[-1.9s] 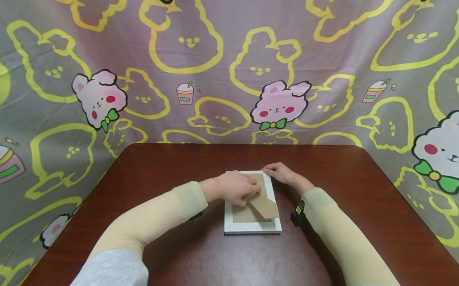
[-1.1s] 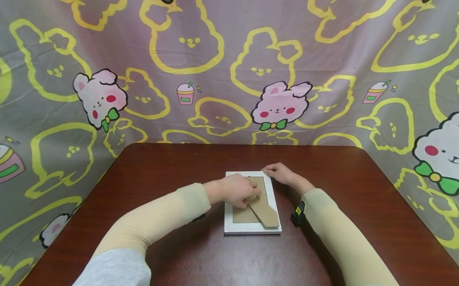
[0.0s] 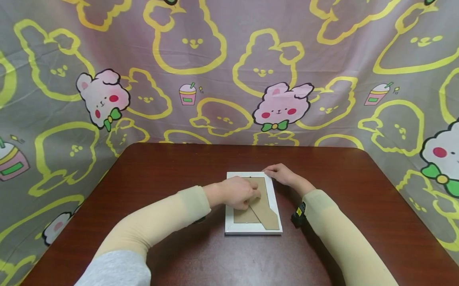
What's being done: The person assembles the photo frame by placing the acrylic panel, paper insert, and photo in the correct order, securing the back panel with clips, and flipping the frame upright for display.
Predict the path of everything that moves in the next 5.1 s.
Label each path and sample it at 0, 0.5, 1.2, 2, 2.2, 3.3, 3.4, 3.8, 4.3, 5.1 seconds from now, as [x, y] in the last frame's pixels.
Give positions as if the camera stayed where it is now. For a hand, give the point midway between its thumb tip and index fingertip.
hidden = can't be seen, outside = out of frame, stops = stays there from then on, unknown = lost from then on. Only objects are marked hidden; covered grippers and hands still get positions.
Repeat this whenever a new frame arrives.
left hand: [252, 202] [251, 198] [227, 174] [237, 177] [238, 179] stops
right hand: [263, 173] [263, 173] [263, 173] [263, 173] [263, 172] [288, 156] [292, 158] [305, 171] [316, 194] [325, 217]

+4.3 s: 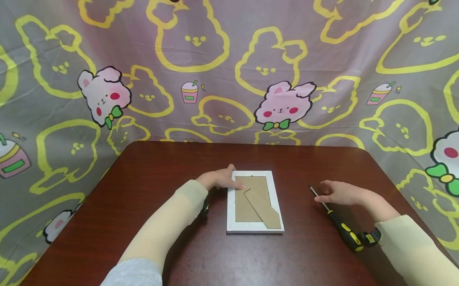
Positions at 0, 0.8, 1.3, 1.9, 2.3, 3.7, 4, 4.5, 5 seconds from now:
black and yellow screwdriver: [335, 218] [335, 218] [335, 217] [329, 198] [325, 190] [309, 206] stops
right hand: [318, 193] [327, 216] [325, 214] [318, 194] [312, 180] [292, 204] stops

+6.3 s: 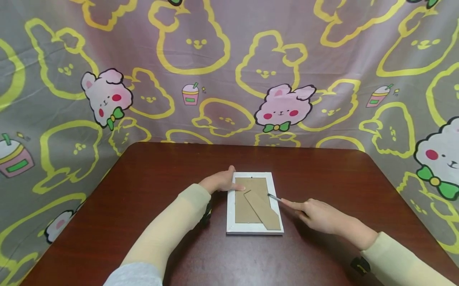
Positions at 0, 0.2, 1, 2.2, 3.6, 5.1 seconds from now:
black and yellow screwdriver: [305, 211] [305, 210] [308, 206] [305, 203] [289, 180] [287, 179]
right hand: [289, 208] [289, 208] [290, 206] [289, 203] [271, 178] [270, 181]

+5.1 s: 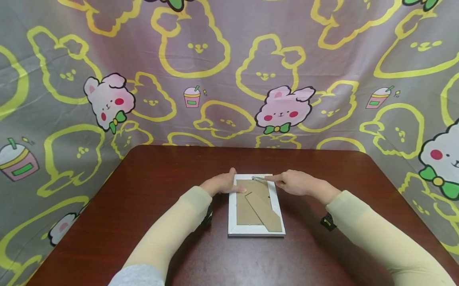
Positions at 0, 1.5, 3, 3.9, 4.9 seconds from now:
black and yellow screwdriver: [288, 180] [287, 183] [287, 193] [276, 200] [274, 199]
right hand: [271, 182] [272, 186] [270, 194] [262, 203] [262, 202]

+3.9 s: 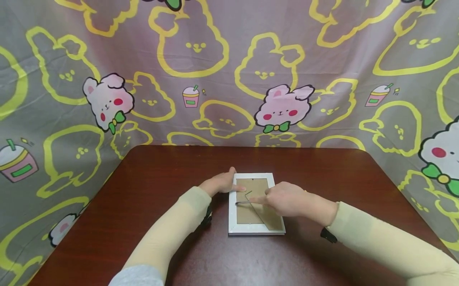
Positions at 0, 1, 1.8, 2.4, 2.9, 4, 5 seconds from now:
black and yellow screwdriver: [275, 199] [274, 198] [277, 204] [280, 207] [284, 206] [300, 223] [298, 230]
right hand: [262, 202] [262, 201] [263, 206] [266, 208] [268, 207] [280, 218] [279, 229]

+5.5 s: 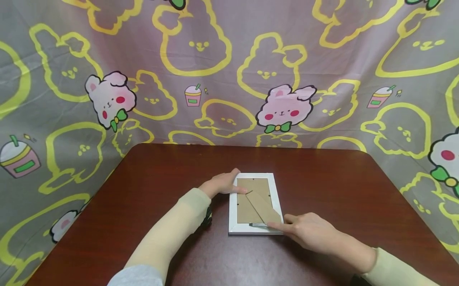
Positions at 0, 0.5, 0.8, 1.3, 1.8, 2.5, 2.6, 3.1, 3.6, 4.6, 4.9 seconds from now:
black and yellow screwdriver: [296, 229] [296, 226] [296, 225] [296, 225] [297, 222] [296, 225] [296, 226] [295, 226] [294, 222] [322, 193] [329, 196]
right hand: [278, 230] [281, 225] [281, 225] [281, 225] [282, 219] [280, 225] [280, 226] [279, 227] [279, 226] [315, 192] [319, 192]

